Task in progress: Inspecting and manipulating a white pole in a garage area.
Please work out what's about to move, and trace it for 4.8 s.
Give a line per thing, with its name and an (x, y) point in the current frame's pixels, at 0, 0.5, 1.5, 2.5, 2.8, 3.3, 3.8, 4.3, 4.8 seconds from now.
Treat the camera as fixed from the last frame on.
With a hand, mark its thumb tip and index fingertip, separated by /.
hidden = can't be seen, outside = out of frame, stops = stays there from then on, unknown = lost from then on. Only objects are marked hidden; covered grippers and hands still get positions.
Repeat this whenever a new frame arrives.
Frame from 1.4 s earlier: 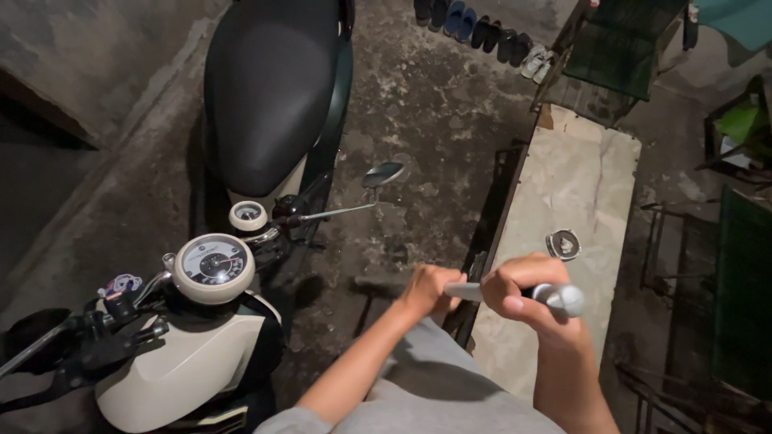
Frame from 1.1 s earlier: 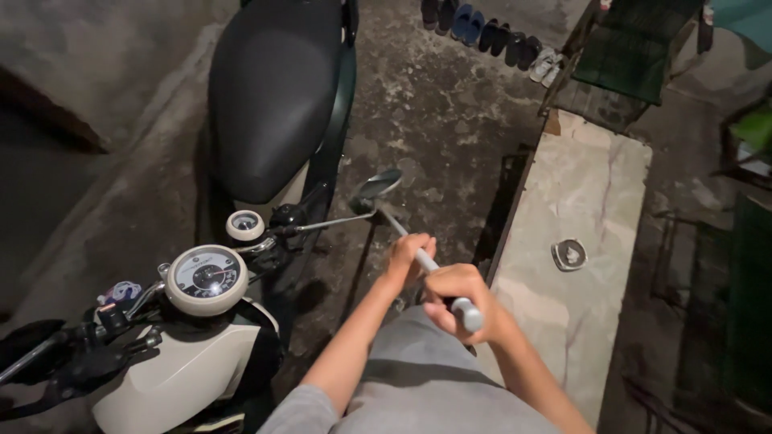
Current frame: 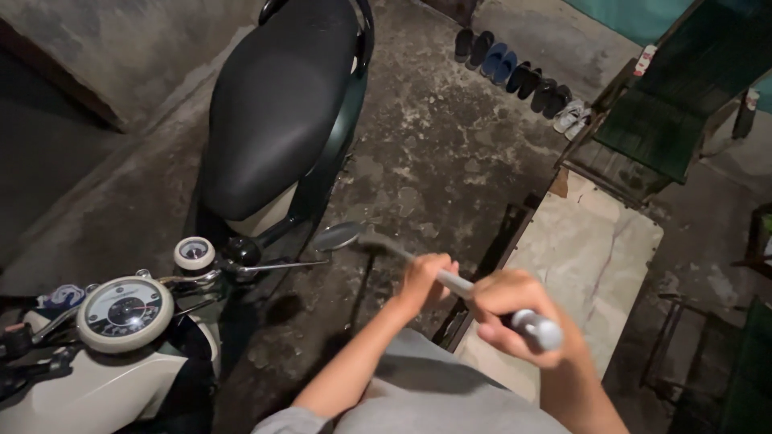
broom with white pole handle: (452, 282) (455, 271) (448, 239) (428, 217) (405, 203) (419, 202) (399, 183) (466, 187) (480, 159)
left hand: (455, 265)/(443, 274) (459, 257)/(448, 267) (451, 229)/(443, 236) (436, 214)/(424, 221) (418, 208)/(415, 209) (430, 213)/(416, 210) (409, 183)/(403, 189) (462, 201)/(461, 199) (462, 151)/(463, 164)
right hand: (484, 332)/(516, 328) (464, 323)/(490, 317) (452, 273)/(479, 273) (442, 231)/(473, 236) (411, 214)/(441, 215) (434, 220)/(462, 217) (408, 206)/(425, 198) (520, 188)/(529, 184) (511, 204)/(520, 195)

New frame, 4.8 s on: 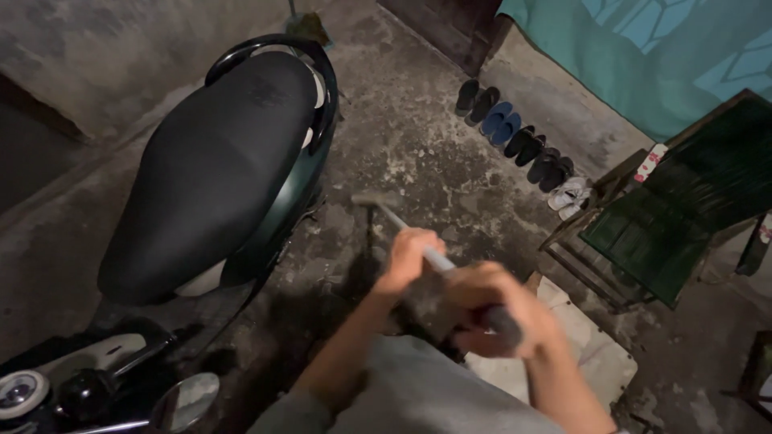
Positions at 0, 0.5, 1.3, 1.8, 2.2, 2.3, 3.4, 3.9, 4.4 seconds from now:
broom with white pole handle: (437, 260) (423, 281) (381, 263) (413, 275) (355, 243) (365, 242) (486, 282) (502, 244) (488, 245)
left hand: (429, 238)/(430, 252) (427, 275)/(423, 272) (391, 258)/(386, 251) (426, 270)/(421, 268) (370, 228)/(367, 228) (374, 228)/(376, 227) (489, 279)/(494, 271) (499, 235)/(493, 237) (489, 234)/(482, 237)
right hand: (453, 339)/(464, 330) (449, 328)/(446, 316) (385, 301)/(385, 294) (429, 287)/(434, 289) (353, 302)/(364, 293) (365, 304)/(371, 293) (521, 283)/(541, 296) (545, 279)/(545, 277) (515, 275)/(521, 273)

